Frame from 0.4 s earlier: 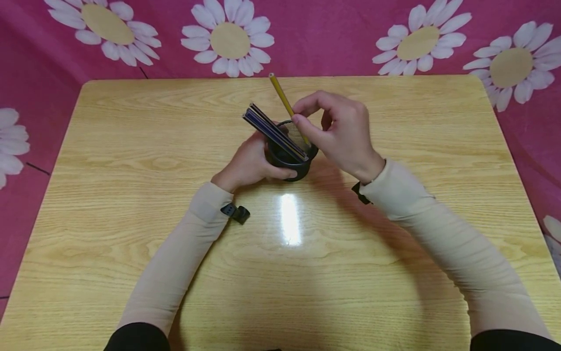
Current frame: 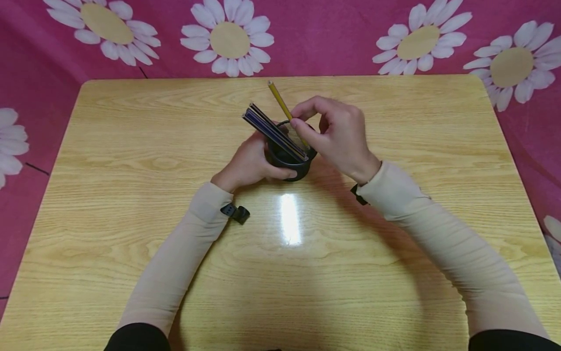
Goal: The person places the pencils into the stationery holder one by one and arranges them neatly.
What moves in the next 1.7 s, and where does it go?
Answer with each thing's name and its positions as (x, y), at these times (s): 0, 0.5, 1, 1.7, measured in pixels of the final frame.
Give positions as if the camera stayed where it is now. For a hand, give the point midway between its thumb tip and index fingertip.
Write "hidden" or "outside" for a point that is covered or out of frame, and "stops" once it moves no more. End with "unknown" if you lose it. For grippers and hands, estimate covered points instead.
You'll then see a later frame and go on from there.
yellow pencil: (289, 116) (287, 120) (282, 127) (278, 130)
right hand: (297, 120) (294, 124) (288, 129) (283, 129)

